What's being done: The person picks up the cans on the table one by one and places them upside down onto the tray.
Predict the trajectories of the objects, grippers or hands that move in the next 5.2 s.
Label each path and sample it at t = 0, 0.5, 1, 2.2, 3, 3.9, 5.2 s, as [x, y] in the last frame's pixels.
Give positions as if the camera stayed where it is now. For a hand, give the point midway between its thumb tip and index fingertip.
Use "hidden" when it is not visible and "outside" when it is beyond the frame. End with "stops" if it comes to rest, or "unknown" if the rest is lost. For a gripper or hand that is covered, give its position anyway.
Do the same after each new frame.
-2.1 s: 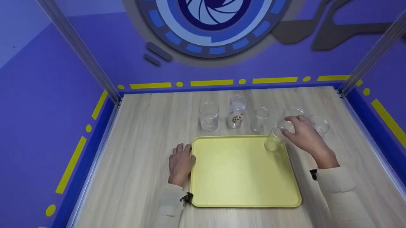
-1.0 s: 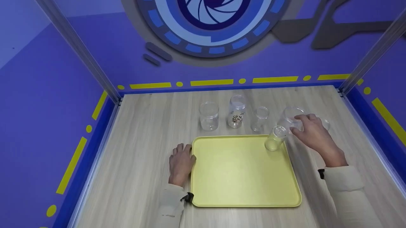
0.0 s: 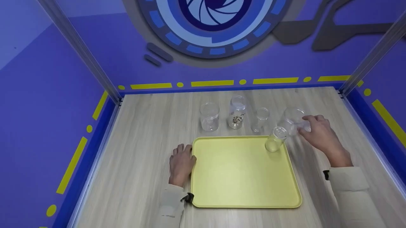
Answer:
right hand: [302, 125] [305, 125] [307, 125] [312, 122] stops

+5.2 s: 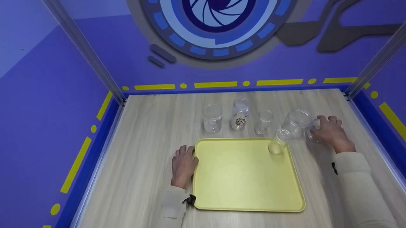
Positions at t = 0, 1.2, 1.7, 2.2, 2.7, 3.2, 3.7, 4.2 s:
short wide clear plastic jar: [317, 131] [317, 131] [317, 131] [318, 132] [319, 134] [318, 136] [317, 138] [316, 140]

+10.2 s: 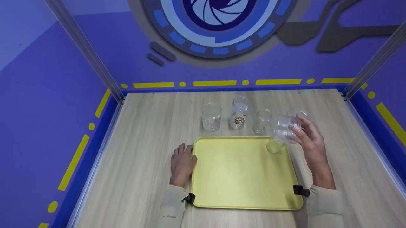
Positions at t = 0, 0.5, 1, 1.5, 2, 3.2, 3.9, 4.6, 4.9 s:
short wide clear plastic jar: [288, 129] [279, 129] [271, 131] [266, 133] [260, 135] [258, 136] [255, 138] [250, 139] [248, 139]
left hand: [196, 153] [196, 153] [196, 153] [197, 153] [197, 153] [210, 138] [218, 136] [232, 136] [238, 136]
right hand: [297, 125] [290, 125] [281, 125] [276, 128] [270, 129] [267, 130] [265, 131] [259, 133] [257, 133]

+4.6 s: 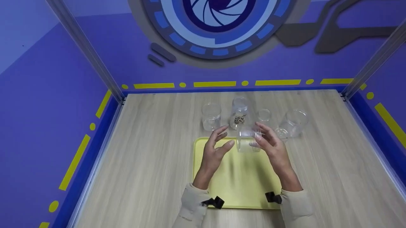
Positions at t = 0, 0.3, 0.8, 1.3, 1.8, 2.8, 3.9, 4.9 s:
short wide clear plastic jar: [249, 139] [247, 139] [246, 139] [244, 140] [243, 141] [233, 140] [218, 137] [208, 136]
left hand: [232, 135] [237, 135] [239, 135] [239, 135] [238, 135] [229, 135] [217, 132] [211, 131]
right hand: [258, 133] [256, 133] [254, 134] [253, 135] [252, 136] [261, 133] [283, 132] [299, 137]

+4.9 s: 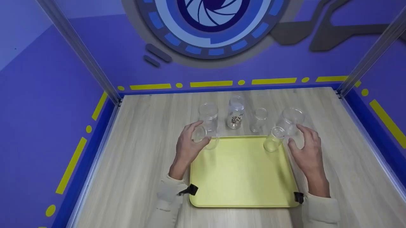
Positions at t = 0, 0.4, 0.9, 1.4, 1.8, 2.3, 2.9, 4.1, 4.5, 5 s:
left hand: [209, 131] [209, 132] [209, 133] [210, 135] [211, 136] [211, 138] stops
right hand: [296, 135] [297, 136] [293, 138] [291, 139] [289, 139] [288, 142] [286, 144] [286, 147] stops

